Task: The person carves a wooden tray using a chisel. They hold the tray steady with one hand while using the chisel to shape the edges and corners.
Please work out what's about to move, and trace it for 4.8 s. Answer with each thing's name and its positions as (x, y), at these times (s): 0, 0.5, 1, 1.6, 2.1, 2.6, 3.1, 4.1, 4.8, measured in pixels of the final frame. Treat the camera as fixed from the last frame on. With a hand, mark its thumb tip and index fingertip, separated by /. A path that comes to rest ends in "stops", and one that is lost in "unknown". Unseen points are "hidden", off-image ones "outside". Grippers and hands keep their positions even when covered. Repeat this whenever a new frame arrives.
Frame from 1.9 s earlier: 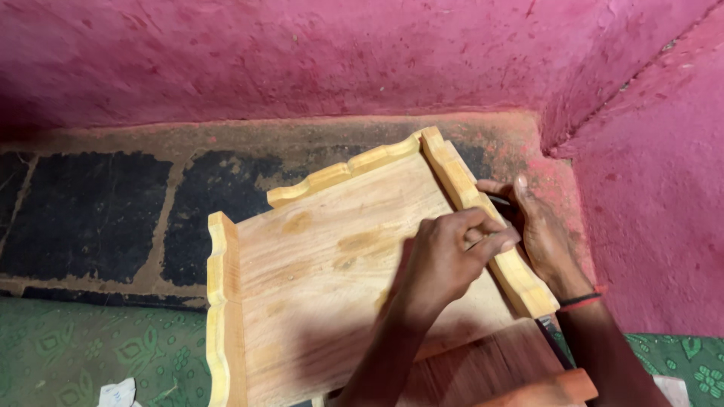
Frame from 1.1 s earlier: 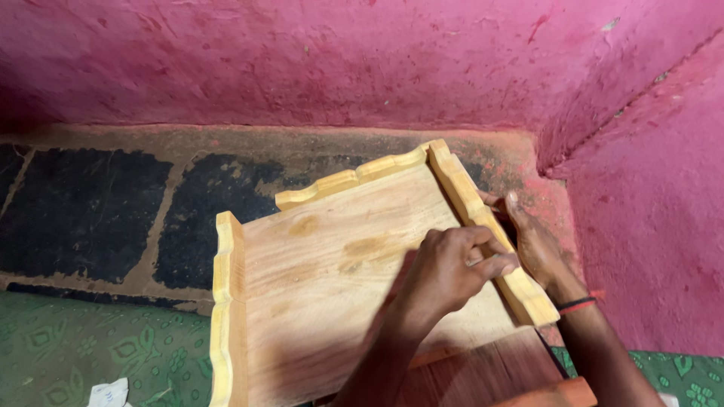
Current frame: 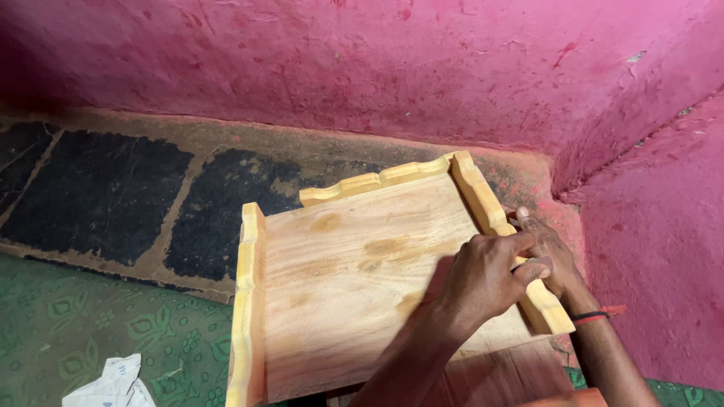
left hand: (547, 269)/(533, 254) (540, 279)/(528, 267) (542, 266)/(533, 257) (527, 270)/(509, 271) (531, 262)/(514, 263) (541, 273)/(527, 264) (529, 282)/(513, 280) (543, 265)/(524, 257) (541, 265)/(521, 256)

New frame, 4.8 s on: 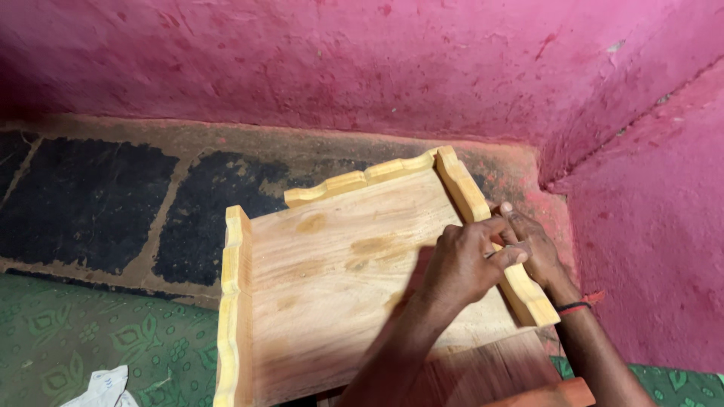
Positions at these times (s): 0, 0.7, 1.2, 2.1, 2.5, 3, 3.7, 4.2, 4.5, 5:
small flat gray abrasive strip (shaping tool): hidden hidden (502, 222) (512, 236) (510, 252) (518, 276) (508, 262) (505, 258) (509, 259) (518, 276)
left hand: (528, 253)/(508, 244) (515, 266)/(494, 256) (498, 232)/(501, 209) (507, 305)/(505, 220) (506, 305)/(507, 222) (507, 313)/(512, 226) stops
right hand: (507, 208)/(485, 211) (510, 216)/(489, 217) (545, 221)/(531, 197) (531, 250)/(521, 232) (526, 253)/(526, 247) (527, 268)/(530, 271) (519, 258)/(520, 255) (518, 268)/(526, 265) (522, 267)/(522, 263) (525, 272)/(531, 271)

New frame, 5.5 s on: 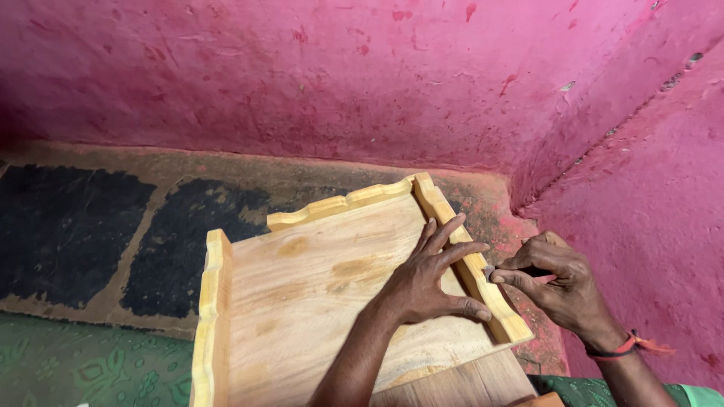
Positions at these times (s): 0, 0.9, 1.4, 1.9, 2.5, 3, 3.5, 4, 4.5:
small flat gray abrasive strip (shaping tool): (493, 272) (481, 289) (485, 292) (495, 290) (480, 274) (474, 282) (495, 314) (475, 301) (475, 232)
left hand: (483, 325)/(483, 247) (481, 321)/(484, 245) (480, 319)/(483, 243) (481, 317)/(484, 244) (481, 316)/(484, 244) (479, 313)/(487, 242) (470, 303)/(485, 239) (455, 293)/(488, 238) (453, 241)/(460, 216)
right hand: (507, 282)/(506, 273) (510, 291)/(504, 288) (512, 291)/(506, 283) (515, 293)/(508, 282) (509, 290)/(497, 276) (503, 298)/(485, 281) (502, 309)/(488, 309) (503, 301)/(484, 297) (490, 235)/(473, 224)

